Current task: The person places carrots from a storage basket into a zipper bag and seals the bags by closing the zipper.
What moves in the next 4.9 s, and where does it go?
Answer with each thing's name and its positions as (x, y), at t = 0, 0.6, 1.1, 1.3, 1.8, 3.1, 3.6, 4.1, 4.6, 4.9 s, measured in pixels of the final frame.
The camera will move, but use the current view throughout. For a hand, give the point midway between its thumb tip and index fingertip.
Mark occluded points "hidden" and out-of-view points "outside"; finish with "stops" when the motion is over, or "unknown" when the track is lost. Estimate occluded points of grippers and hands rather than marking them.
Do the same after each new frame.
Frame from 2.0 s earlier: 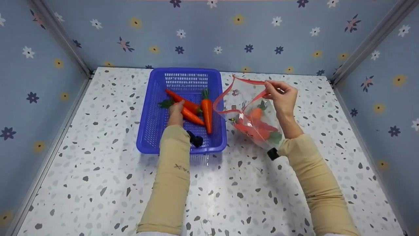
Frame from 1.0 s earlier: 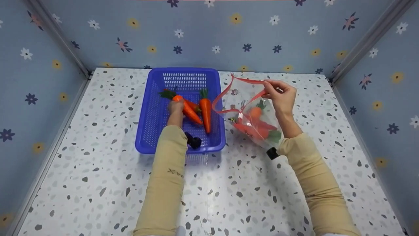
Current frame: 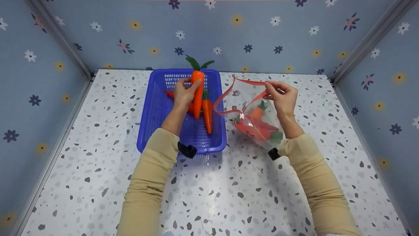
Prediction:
orange carrot with broad leaves: (198, 90) (217, 93) (229, 101) (233, 101) (240, 101) (254, 114) stops
left hand: (192, 78) (215, 85) (230, 94) (234, 96) (240, 96) (221, 85) (204, 87) (196, 94) (190, 102) (190, 105)

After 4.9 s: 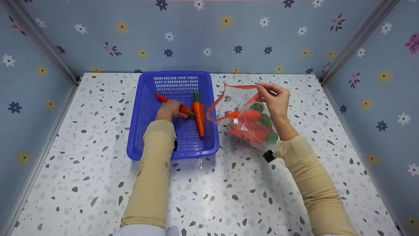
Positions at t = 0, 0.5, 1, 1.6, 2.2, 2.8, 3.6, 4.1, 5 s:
red chili pepper: (174, 106) (175, 111) (176, 117) (179, 113) (184, 104) (204, 103) (223, 104) (229, 114) (246, 117)
left hand: (181, 108) (181, 115) (186, 118) (189, 113) (192, 102) (211, 100) (231, 100) (235, 99) (209, 85)

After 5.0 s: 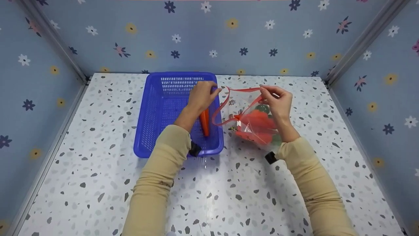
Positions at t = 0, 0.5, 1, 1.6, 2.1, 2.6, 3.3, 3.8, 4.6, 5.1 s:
orange carrot with thin stalks: (204, 118) (204, 118) (204, 118) (204, 118) (205, 116) (208, 113) (206, 108) (206, 100) (210, 104) (214, 111)
left hand: (215, 86) (198, 82) (189, 87) (191, 97) (195, 99) (201, 102) (202, 103) (200, 95) (206, 97) (211, 105)

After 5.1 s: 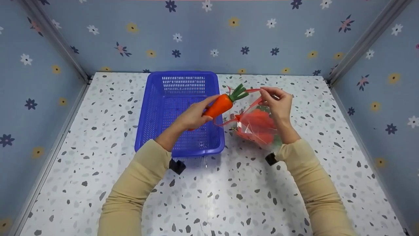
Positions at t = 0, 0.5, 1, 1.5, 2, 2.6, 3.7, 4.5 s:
orange carrot with thin stalks: (214, 110) (217, 113) (222, 112) (228, 110) (226, 112) (234, 111) (251, 114) (244, 122)
left hand: (212, 104) (213, 107) (219, 107) (226, 104) (226, 107) (233, 108) (243, 100) (232, 103)

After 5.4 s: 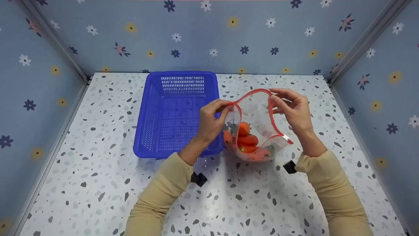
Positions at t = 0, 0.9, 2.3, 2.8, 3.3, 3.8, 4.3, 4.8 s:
clear zipper bag with red seal: (253, 128) (253, 124) (255, 125) (254, 126) (254, 127) (253, 127) (254, 126) (264, 128)
left hand: (228, 103) (219, 93) (214, 90) (271, 107) (289, 118) (281, 115) (280, 109) (268, 100)
right hand: (268, 92) (288, 111) (294, 117) (292, 118) (290, 120) (290, 118) (293, 109) (309, 100)

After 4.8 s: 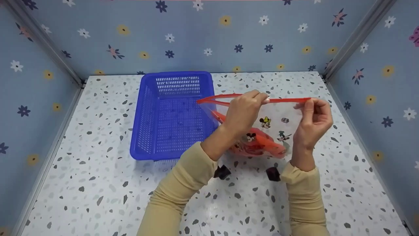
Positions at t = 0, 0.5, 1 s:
clear zipper bag with red seal: (259, 127) (270, 124) hidden
left hand: (262, 98) (236, 92) unknown
right hand: (303, 97) (322, 94) unknown

